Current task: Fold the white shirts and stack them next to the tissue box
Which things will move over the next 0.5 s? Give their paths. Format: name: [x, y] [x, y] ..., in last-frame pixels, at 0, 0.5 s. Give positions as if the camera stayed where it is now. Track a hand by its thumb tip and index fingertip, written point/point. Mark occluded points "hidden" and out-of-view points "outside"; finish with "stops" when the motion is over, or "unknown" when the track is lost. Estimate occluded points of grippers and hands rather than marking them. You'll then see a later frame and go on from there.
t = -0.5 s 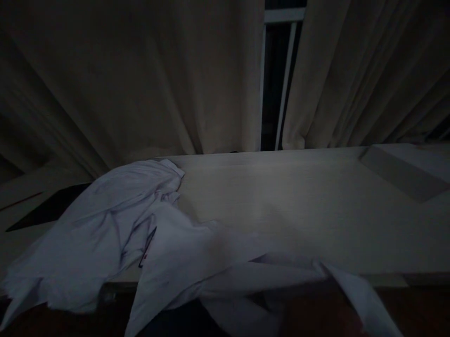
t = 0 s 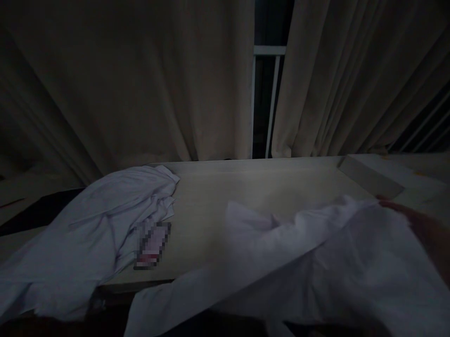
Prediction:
white collared button-up shirt: [263, 251] [311, 240]

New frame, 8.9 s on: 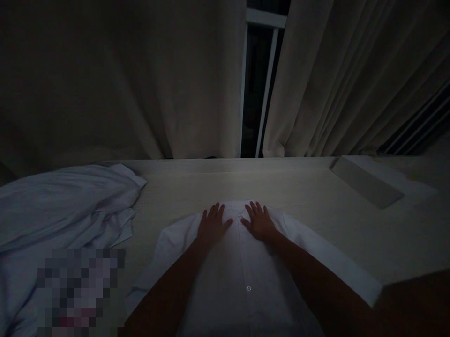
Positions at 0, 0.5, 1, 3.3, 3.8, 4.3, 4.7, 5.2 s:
white collared button-up shirt: [243, 276] [237, 279] [231, 297] [245, 294] [248, 326] [248, 306] [238, 319] [243, 298]
left hand: [231, 219]/[224, 205] [183, 237]/[175, 225] [147, 303]/[136, 312] unknown
right hand: [243, 218]/[247, 204] [234, 222]/[235, 209] [226, 237]/[229, 223] [187, 267]/[184, 251] unknown

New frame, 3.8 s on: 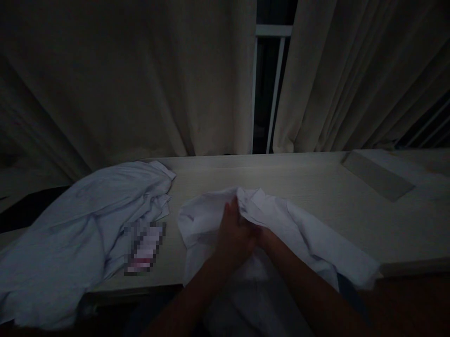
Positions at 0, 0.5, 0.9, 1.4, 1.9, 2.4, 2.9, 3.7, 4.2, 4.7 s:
white collared button-up shirt: [257, 262] [258, 266] [250, 263] [254, 260] [254, 260] [248, 251] [244, 248] stops
left hand: [258, 232]/[256, 218] [223, 266]/[226, 258] [210, 238]/[207, 232] [212, 235]/[212, 233] [198, 248]/[189, 238] [191, 227]/[192, 224] [192, 225]/[192, 219] [187, 228]/[187, 224] stops

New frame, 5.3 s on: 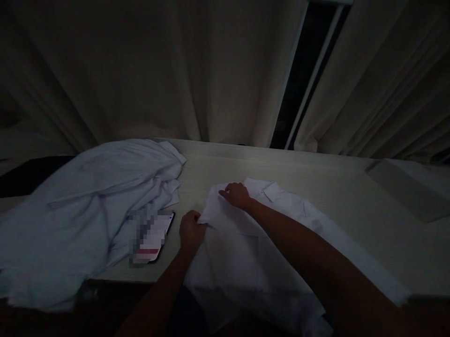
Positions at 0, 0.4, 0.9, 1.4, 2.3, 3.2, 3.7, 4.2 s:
white collared button-up shirt: [257, 253] [250, 249] [255, 251] [262, 254] [271, 244] [255, 243] [255, 242] [251, 240]
left hand: [203, 222]/[201, 220] [198, 227]/[198, 224] [198, 225]/[200, 220] [232, 239]/[236, 227] [244, 211]/[241, 205] [216, 214]/[217, 212] [206, 218]/[211, 215] [205, 218]/[208, 219]

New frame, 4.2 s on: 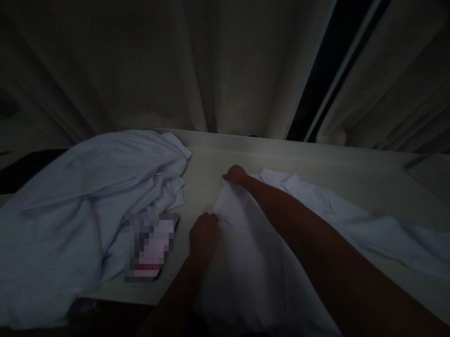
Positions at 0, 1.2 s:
white collared button-up shirt: [269, 253] [283, 259]
left hand: [214, 224]/[217, 225] [241, 243]/[233, 222]
right hand: [217, 177]/[223, 179] [367, 243]/[357, 230]

